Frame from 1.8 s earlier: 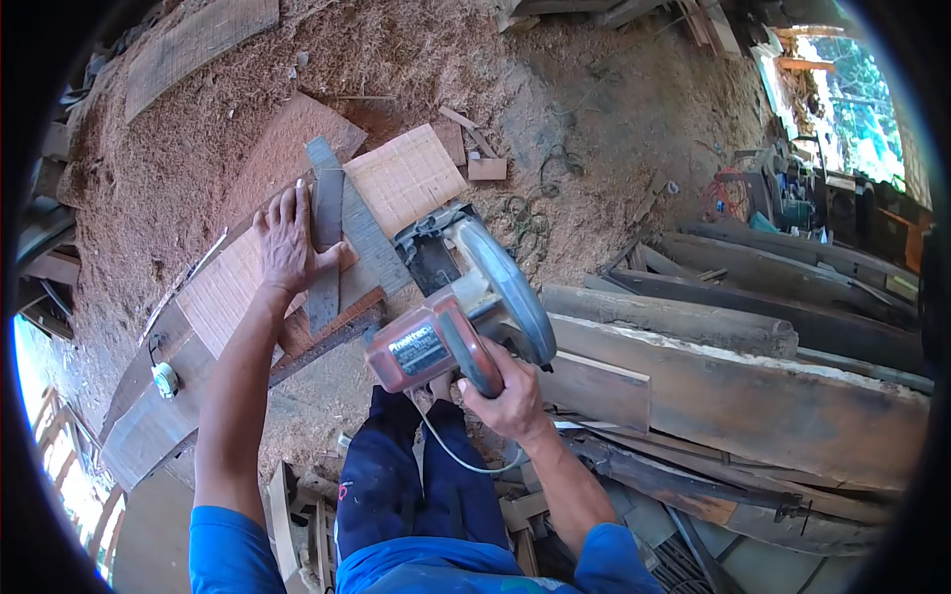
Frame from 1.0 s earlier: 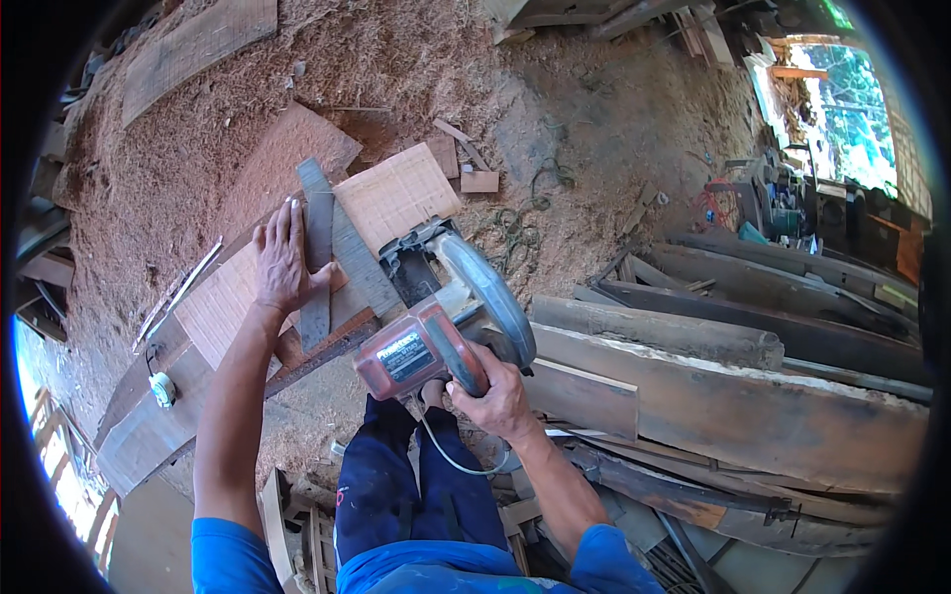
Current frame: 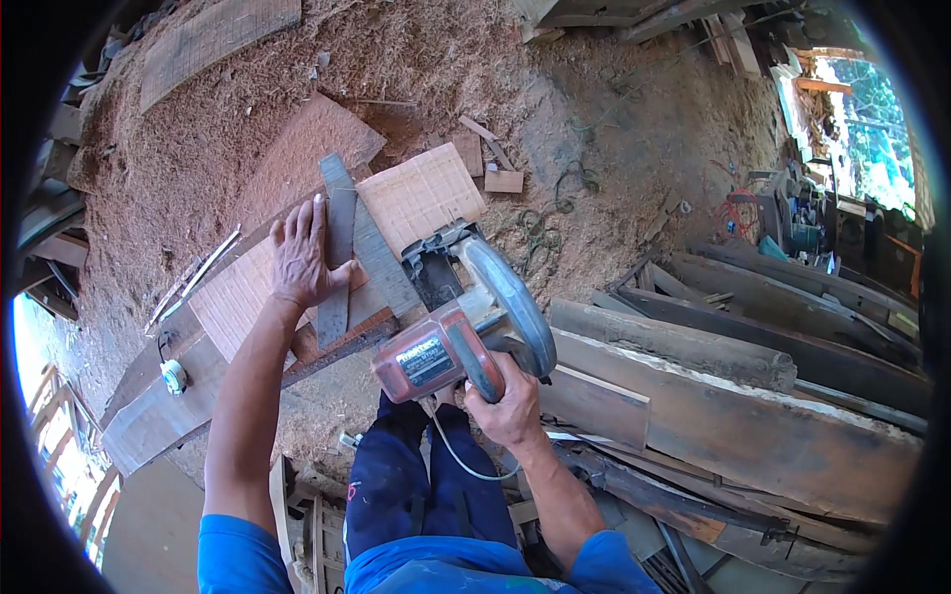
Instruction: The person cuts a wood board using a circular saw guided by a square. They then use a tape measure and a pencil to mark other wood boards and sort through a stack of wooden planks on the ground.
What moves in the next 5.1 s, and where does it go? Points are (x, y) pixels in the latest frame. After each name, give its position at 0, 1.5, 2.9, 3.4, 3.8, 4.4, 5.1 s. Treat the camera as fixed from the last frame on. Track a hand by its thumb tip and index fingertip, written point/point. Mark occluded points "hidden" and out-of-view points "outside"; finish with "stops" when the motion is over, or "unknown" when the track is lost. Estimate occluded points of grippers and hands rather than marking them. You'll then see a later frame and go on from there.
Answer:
circular saw: (468, 319) (437, 302) (396, 235) (374, 205) (359, 185) (343, 165) (416, 130)
wooden guide square: (354, 261) (359, 255) (353, 233) (356, 213) (356, 205) (366, 303) (376, 243)
pale wooden board: (330, 249) (325, 257) (281, 284) (283, 288) (282, 286) (282, 289) (317, 276)
left hand: (349, 266)/(317, 197) (356, 266)/(320, 198) (363, 271)/(325, 202) (354, 258)/(329, 204) (352, 262)/(333, 206) (362, 271)/(339, 211) (381, 272)/(346, 204)
right hand: (472, 382)/(478, 356) (474, 373)/(477, 354) (439, 321)/(442, 290) (423, 287)/(428, 275) (411, 266)/(416, 244) (394, 233)/(402, 217) (486, 162)/(489, 126)

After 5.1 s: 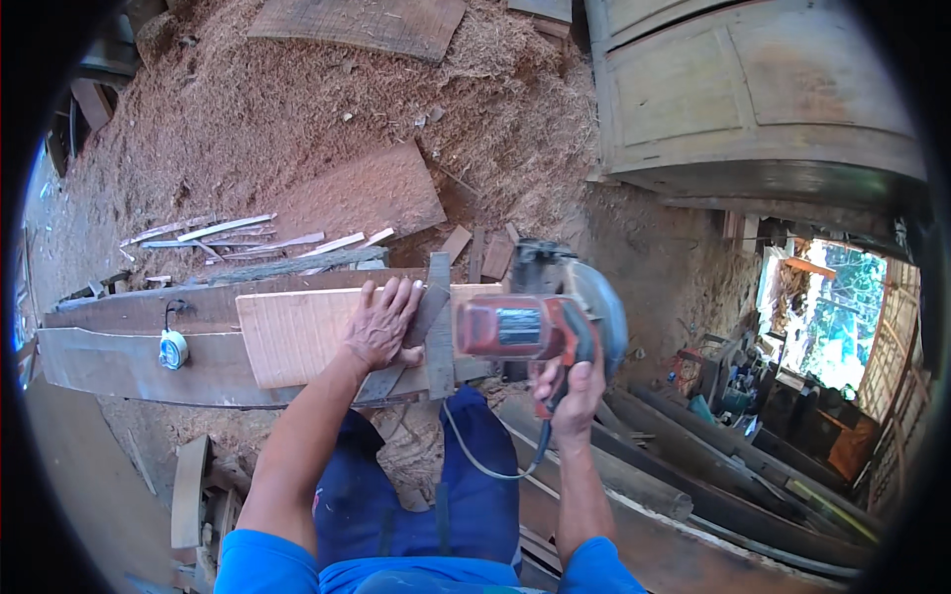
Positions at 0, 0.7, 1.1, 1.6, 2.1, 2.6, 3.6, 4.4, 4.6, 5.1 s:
circular saw: (550, 315) (571, 208) (569, 189) (547, 191) stops
wooden guide square: (428, 330) (422, 325) (434, 307) (428, 329) (452, 351) (424, 314) (412, 279) (439, 356) (215, 419) (142, 376)
pale wooden board: (364, 333) (343, 372) (351, 378) (352, 375) (368, 363) (610, 391) hidden (611, 336) stops
wide reddish-brown board: (354, 200) (354, 200) (354, 200) (354, 200) (354, 200) (354, 200) (353, 202) (490, 138) (537, 227) (472, 310)
left hand: (422, 354)/(415, 284) (409, 372)/(388, 306) (420, 353)/(403, 300) (414, 363)/(395, 307) (432, 382)/(404, 352) (405, 340)/(380, 296) (408, 313)/(381, 272) (422, 387)/(399, 346) (233, 431)/(194, 412) (143, 385)/(147, 386)
right hand: (585, 363)/(579, 315) (536, 237)/(531, 232) (543, 221)/(536, 211) (487, 282)/(464, 279) (508, 355)/(494, 342) (685, 412)/(677, 406) (416, 197)/(420, 189) (605, 200)/(605, 146) (686, 324)/(688, 292) (636, 400)/(617, 369)

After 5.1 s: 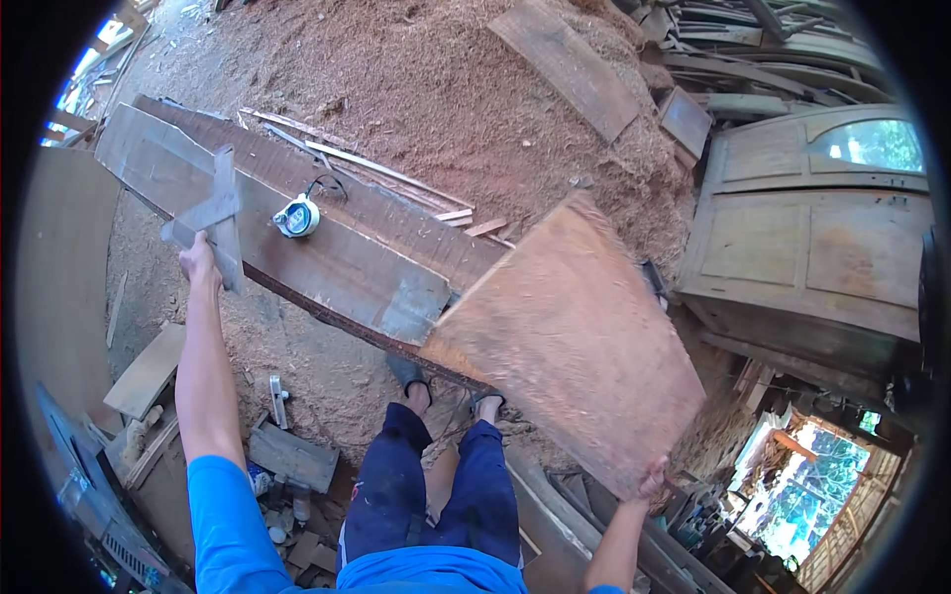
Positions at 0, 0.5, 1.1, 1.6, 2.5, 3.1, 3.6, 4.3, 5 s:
wooden guide square: (212, 220) (201, 193) (222, 191) stops
wide reddish-brown board: (572, 342) (482, 319) (492, 330) (513, 333) (492, 324) (568, 325) (494, 323) (503, 340) (497, 310)
tape measure: (297, 218) (297, 218) (304, 213) (455, 433) (602, 392) (577, 367) (589, 379) (623, 389) (607, 392)
left hand: (205, 229)/(203, 235) (192, 209)/(182, 220) (305, 223)/(299, 189) (442, 429)/(442, 415) (413, 293)/(392, 267) (570, 367)/(550, 332) (426, 305)/(424, 288) (363, 325)/(354, 303) (441, 338)/(429, 306)
right hand: (664, 459)/(651, 435) (572, 389)/(570, 387) (587, 396)/(602, 389) (456, 456)/(468, 418) (602, 391)/(606, 384) (571, 361)/(565, 355) (586, 377)/(591, 372) (618, 395)/(621, 381) (594, 390)/(605, 381)

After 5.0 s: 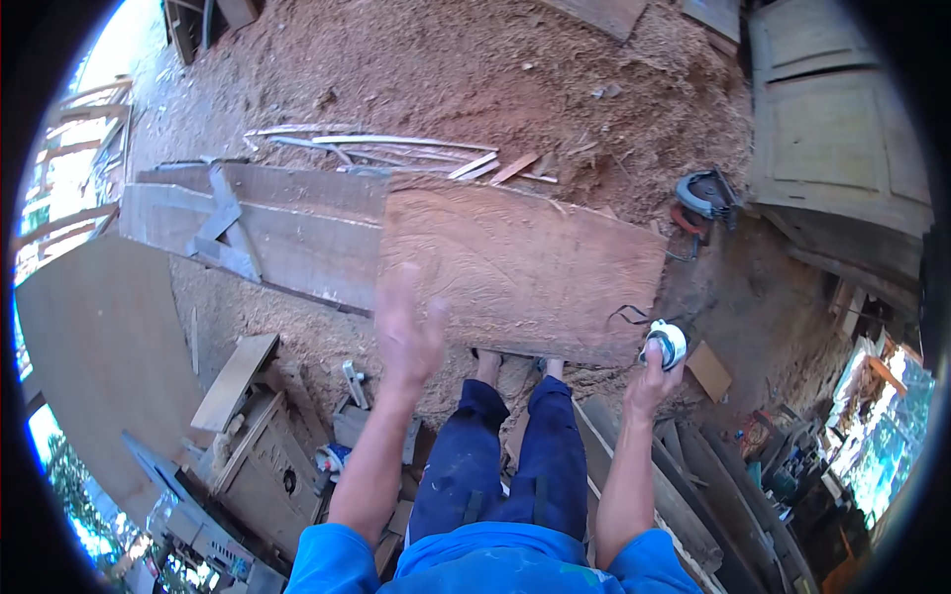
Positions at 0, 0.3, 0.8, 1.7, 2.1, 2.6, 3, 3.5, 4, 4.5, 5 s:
tape measure: (664, 345) (553, 396) (477, 407) (647, 356) stops
orange pencil: hidden hidden hidden hidden hidden hidden hidden (736, 538) (629, 380) (629, 372) (623, 386)
left hand: (447, 312)/(423, 280) (534, 423)/(533, 398) (467, 422)/(454, 377) (366, 298)/(357, 290) (584, 335)/(608, 314) (614, 345)/(616, 329) (618, 338)/(619, 328) stops
right hand: (649, 343)/(663, 329) (544, 396)/(563, 371) (471, 397)/(489, 383) (646, 365)/(655, 349) (638, 361)/(652, 344) (709, 411)/(732, 387) (749, 563)/(773, 533) (715, 522)/(727, 507) (623, 408)/(639, 391) (623, 403)/(634, 386) (619, 413)/(628, 397)

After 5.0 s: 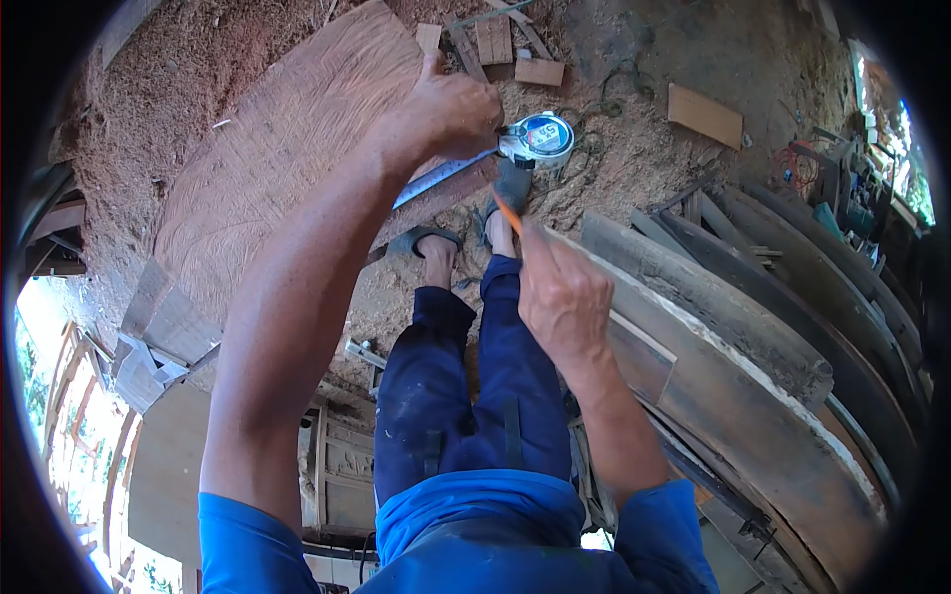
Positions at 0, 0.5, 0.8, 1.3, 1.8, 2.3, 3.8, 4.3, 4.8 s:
wooden guide square: (152, 361) (152, 361) (152, 361) (152, 361) (171, 347) (208, 305) (367, 207) stops
tape measure: (538, 138) (481, 270) (412, 386) (195, 368) (185, 327) stops
orange pencil: (510, 214) (475, 175) (385, 328) (170, 342) (138, 334) hidden hidden hidden hidden
left hand: (479, 143)/(474, 135) (459, 278)/(459, 260) (384, 402)/(381, 396) (171, 378)/(174, 379) (184, 343)/(199, 341) (231, 328)/(212, 323) (360, 255)/(303, 224) (368, 249)/(312, 189) (367, 251)/(316, 197)
right hand: (533, 255)/(530, 224) (476, 303)/(484, 225) (412, 401)/(400, 359) (214, 361)/(191, 348) (179, 373)/(163, 366) unknown

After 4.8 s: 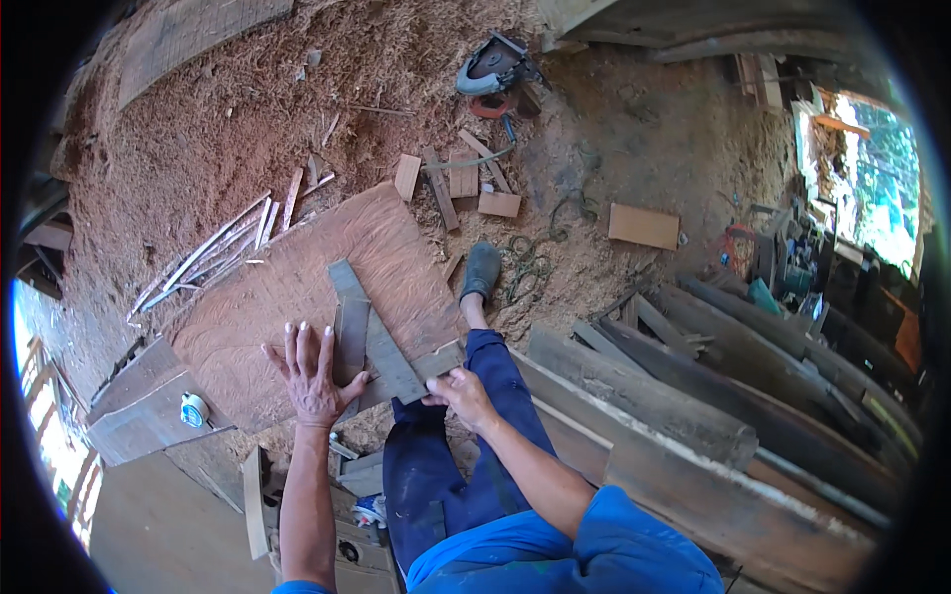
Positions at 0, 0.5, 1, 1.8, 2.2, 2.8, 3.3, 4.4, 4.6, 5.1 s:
circular saw: (495, 74) (495, 74) (501, 68) (579, 332) (515, 473) (498, 489) (483, 485) (499, 480) (496, 478) (490, 474)
left hand: (365, 374)/(328, 330) (363, 382)/(321, 339) (368, 399)/(330, 363) (369, 367)/(331, 322) (357, 350)/(325, 310) (356, 339)/(324, 312) (355, 341)/(322, 314) stops
right hand: (434, 383)/(428, 373) (470, 142)/(466, 140) (482, 113)/(482, 103) (573, 366)/(591, 337) (512, 497)/(528, 471) (484, 498)/(499, 472) (475, 494)/(485, 462) (479, 487)/(485, 453) (477, 483)/(483, 448) (470, 482)/(478, 446)

